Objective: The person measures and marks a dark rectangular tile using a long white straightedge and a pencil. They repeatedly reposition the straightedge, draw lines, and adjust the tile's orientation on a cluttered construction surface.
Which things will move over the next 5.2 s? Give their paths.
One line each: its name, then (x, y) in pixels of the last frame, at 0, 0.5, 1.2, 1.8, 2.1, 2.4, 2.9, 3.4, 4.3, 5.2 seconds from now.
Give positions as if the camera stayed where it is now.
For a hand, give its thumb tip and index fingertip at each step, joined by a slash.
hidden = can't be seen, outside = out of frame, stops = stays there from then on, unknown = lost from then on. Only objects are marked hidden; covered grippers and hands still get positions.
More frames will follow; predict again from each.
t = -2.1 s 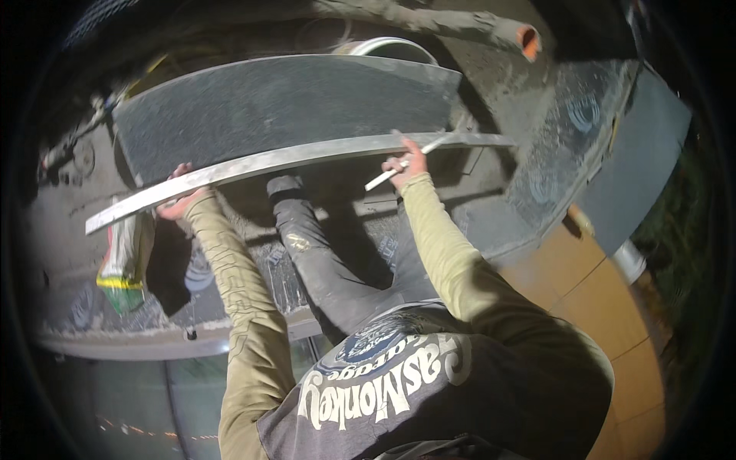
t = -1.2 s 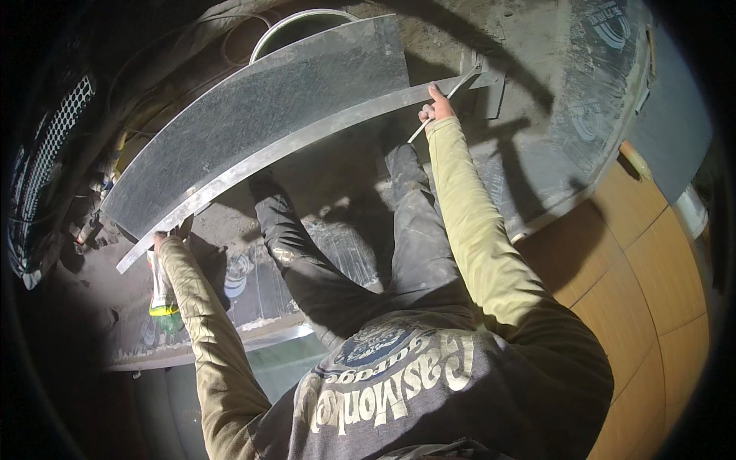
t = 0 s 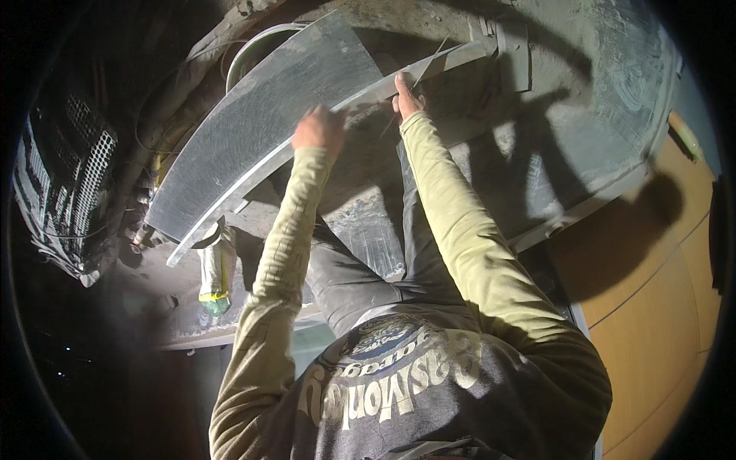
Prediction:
long metal straightedge: (308, 132) (322, 123) (319, 121) (314, 125) (263, 162) (252, 179) (216, 200) (216, 190) stops
thin pointed white tile sliver: (414, 87) (414, 90) (413, 89) (397, 89) (413, 95) (431, 72) (295, 137) (288, 135) (276, 148) (280, 138)
left hand: (337, 116)/(325, 114) (313, 145)/(301, 123) (313, 141)/(305, 121) (310, 143)/(306, 122) (298, 141)/(269, 126) (207, 215)/(207, 231) (201, 219)/(213, 222) (197, 225)/(206, 230) (199, 222)/(208, 226) (186, 224)/(209, 223)
right hand: (391, 74)/(398, 80) (389, 85)/(394, 89) (386, 83)/(393, 83) (372, 86)/(384, 81) (389, 78)/(394, 73) (420, 57)/(421, 57) (278, 142)/(301, 131) (279, 144)/(301, 134) (272, 153)/(285, 150) (278, 148)/(292, 142)

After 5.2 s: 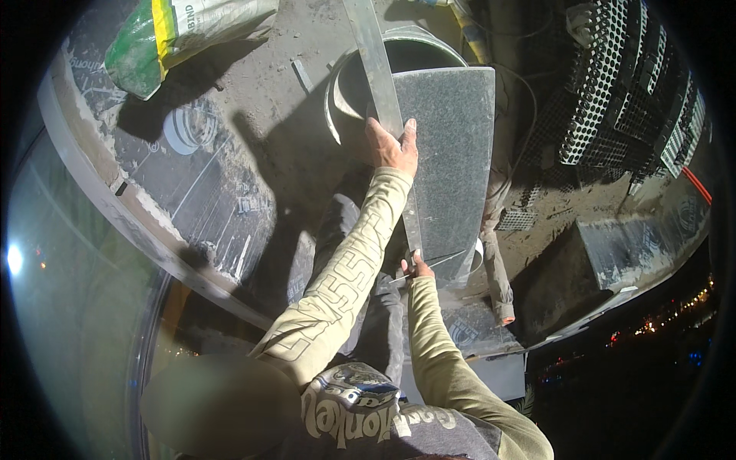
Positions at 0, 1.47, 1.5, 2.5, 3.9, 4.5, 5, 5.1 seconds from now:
long metal straightedge: (392, 124) (390, 158) (385, 156) (377, 204) (403, 247) (404, 242) stops
thin pointed white tile sliver: (428, 267) (431, 266) (431, 267) (401, 304) (415, 302) stops
left hand: (414, 122)/(368, 117) (418, 242)/(410, 198) unknown
right hand: (417, 252)/(414, 257) (415, 252)/(412, 259) (414, 252)/(412, 259) (410, 300)/(406, 292) (420, 303)/(419, 297) (425, 301)/(420, 295) stops

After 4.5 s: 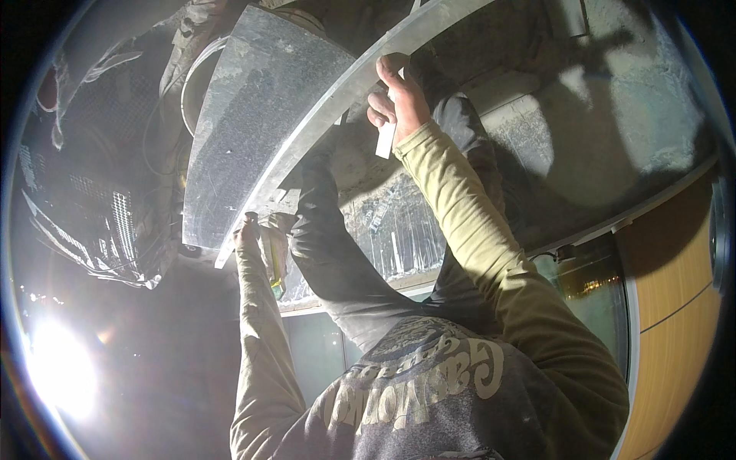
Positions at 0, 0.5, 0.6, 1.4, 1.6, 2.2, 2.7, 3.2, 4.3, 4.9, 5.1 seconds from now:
long metal straightedge: (313, 127) (315, 125) (319, 122) (317, 125) (317, 124) (320, 133) (253, 205) (251, 192) (247, 197) (249, 201) (246, 211)
thin pointed white tile sliver: (399, 86) (401, 84) (406, 83) (404, 82) (403, 83) (433, 137) (238, 182) (250, 166) (237, 164) (242, 176) (233, 185)
left hand: (248, 211)/(254, 214) (252, 216)/(257, 220) (261, 220)/(260, 224) (260, 224)/(246, 223) (260, 225)/(242, 223) (260, 207)/(232, 220) (251, 203)/(233, 232) (251, 206)/(240, 217) (254, 198)/(243, 214) (256, 195)/(236, 224) (253, 198)/(238, 224)
right hand: (385, 62)/(387, 66) (377, 63)/(379, 67) (378, 64)/(380, 67) (385, 64)/(386, 64) (385, 64)/(386, 65) (414, 128)/(415, 143) (259, 192)/(255, 180) (266, 178)/(260, 169) (263, 178)/(258, 163) (271, 178)/(255, 164) (255, 191)/(246, 176)

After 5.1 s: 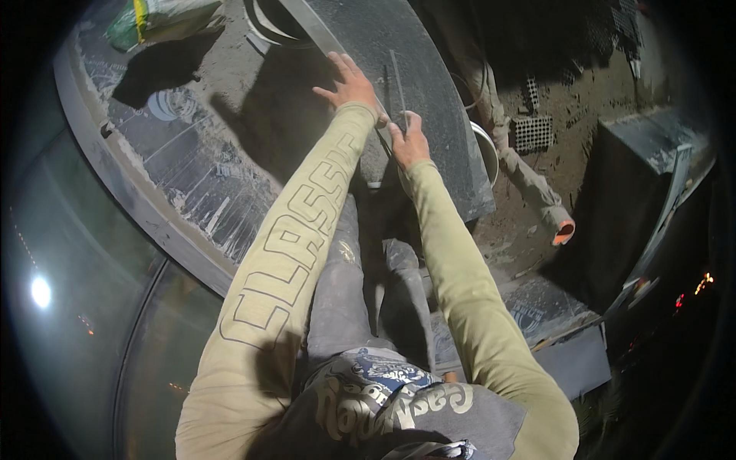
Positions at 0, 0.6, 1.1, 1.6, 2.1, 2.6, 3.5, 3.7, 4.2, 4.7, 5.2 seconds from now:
long metal straightedge: (363, 92) (349, 75) (365, 103) (380, 133) (402, 167) (382, 160) (403, 177) (402, 173) (410, 183) (410, 180) (400, 171)
thin pointed white tile sliver: (401, 99) outside (365, 19) (407, 152) (412, 159) (421, 186) (451, 243) (453, 242) (446, 245) stops
left hand: (381, 117)/(340, 58) (383, 117)/(342, 63) (379, 112)/(340, 60) (369, 112)/(334, 54) (384, 124)/(378, 123) (371, 128)/(372, 120) (369, 85)/(353, 91) (368, 85)/(357, 94) (379, 144)/(379, 134) (376, 146)/(377, 136) (376, 122)/(367, 121)
right hand: (391, 128)/(404, 122) outside (348, 31)/(360, 24) (407, 175)/(414, 173) (409, 173)/(410, 169) (412, 205)/(412, 203) (448, 235)/(439, 243) (448, 237)/(439, 245) (447, 235)/(437, 240) (447, 234)/(439, 244) (442, 233)/(433, 238)

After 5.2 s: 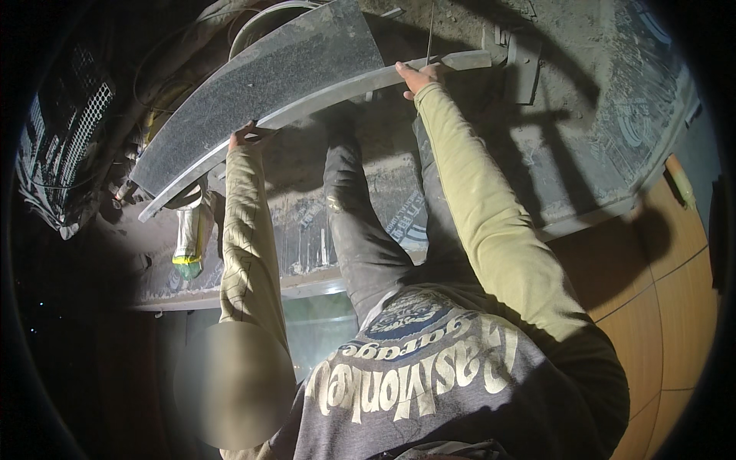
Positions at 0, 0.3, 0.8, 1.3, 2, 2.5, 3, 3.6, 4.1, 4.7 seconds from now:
long metal straightedge: (294, 110) (289, 112) (284, 114) (291, 110) (288, 140) (282, 121) (283, 115) (302, 103) (312, 99) (306, 102)
thin pointed white tile sliver: (429, 53) (425, 53) (420, 53) (425, 55) (467, 80) (448, 74) (423, 67) (417, 71) (422, 69) (413, 70)
left hand: (252, 126)/(256, 129) (254, 125)/(258, 131) (244, 123)/(249, 126) (252, 127)/(254, 127) (266, 155)/(265, 151) (239, 134)/(249, 136) (235, 145)/(235, 145) (230, 143)/(230, 143) stops
right hand: (392, 62)/(412, 67) (390, 62)/(407, 69) (389, 62)/(411, 68) (391, 59)/(425, 62) (441, 71)/(443, 72) (420, 68)/(426, 72) (389, 65)/(400, 67) (387, 59)/(391, 67) (391, 62)/(388, 68) (384, 63)/(387, 72)

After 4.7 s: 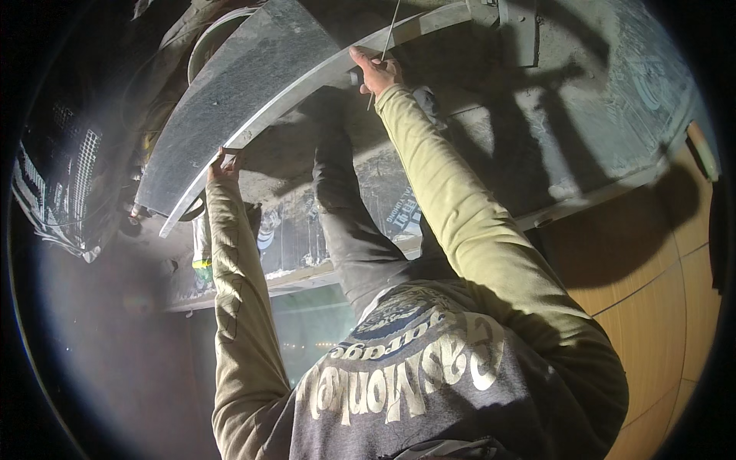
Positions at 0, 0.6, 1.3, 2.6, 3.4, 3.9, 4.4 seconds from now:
long metal straightedge: (285, 100) (285, 100) (277, 109) (212, 158) (206, 159) (207, 152) (190, 190)
thin pointed white tile sliver: (385, 51) (388, 49) (306, 48) (156, 170) (160, 164) (148, 213) (164, 213)
left hand: (219, 150)/(223, 150) (220, 148)/(224, 148) (228, 147)/(231, 149) (211, 155)/(222, 152) (207, 164)/(216, 160) (211, 152)/(230, 151) (208, 160)/(224, 159)
right hand: (349, 50)/(359, 57) (351, 50)/(371, 57) (297, 88)/(327, 68) (177, 179)/(166, 163) (184, 176)/(167, 157) (155, 214)/(158, 208) (168, 212)/(170, 208)

